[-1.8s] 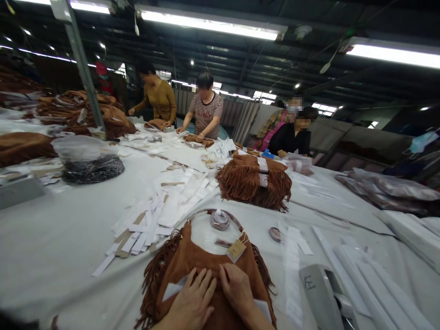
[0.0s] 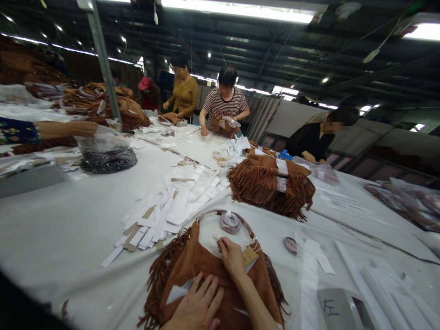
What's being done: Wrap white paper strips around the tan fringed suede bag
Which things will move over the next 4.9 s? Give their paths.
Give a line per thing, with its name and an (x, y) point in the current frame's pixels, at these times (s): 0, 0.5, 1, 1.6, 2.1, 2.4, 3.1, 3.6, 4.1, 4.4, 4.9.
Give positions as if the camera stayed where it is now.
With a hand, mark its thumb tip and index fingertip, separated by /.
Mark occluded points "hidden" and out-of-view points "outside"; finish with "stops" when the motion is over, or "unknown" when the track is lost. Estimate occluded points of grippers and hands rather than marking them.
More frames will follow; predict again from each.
white tissue paper strip: (218, 239) (227, 230) (222, 238) (228, 235) (220, 293) (221, 293) (222, 277) (221, 298) (218, 303) stops
left hand: (219, 321)/(225, 290) (220, 322)/(225, 291) (218, 321)/(225, 291) (216, 320)/(224, 292) (212, 321)/(218, 293) (205, 318)/(222, 301) outside outside outside/(220, 329) outside outside
right hand: (220, 241)/(218, 247) (229, 223)/(227, 226) (221, 239)/(224, 240) (229, 231)/(227, 234) (227, 325)/(214, 313) outside/(213, 322) (215, 289)/(211, 274) outside/(219, 322) outside outside outside

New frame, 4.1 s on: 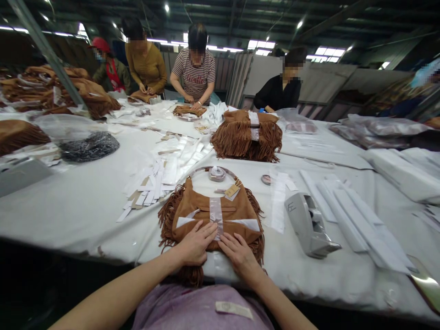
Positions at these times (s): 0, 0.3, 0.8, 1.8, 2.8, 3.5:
left hand: (201, 252)/(219, 231) (202, 253)/(219, 232) (214, 248)/(220, 232) (214, 248)/(220, 232) (212, 229)/(216, 212) (226, 254)/(224, 228)
right hand: (230, 250)/(218, 242) (244, 258)/(229, 248) (229, 273)/(222, 266) (220, 276)/(210, 273) (220, 214)/(219, 220) (221, 212)/(219, 216)

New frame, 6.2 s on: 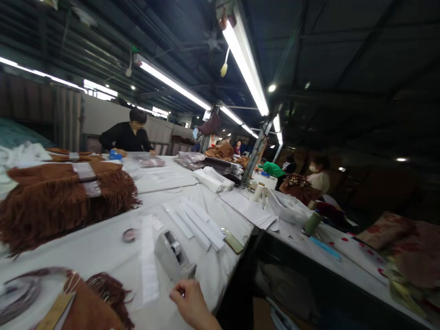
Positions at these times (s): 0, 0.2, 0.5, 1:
piece of clear tape: (180, 289) (124, 308) outside outside
right hand: (174, 293)/(174, 298) (120, 312)/(117, 325) outside outside

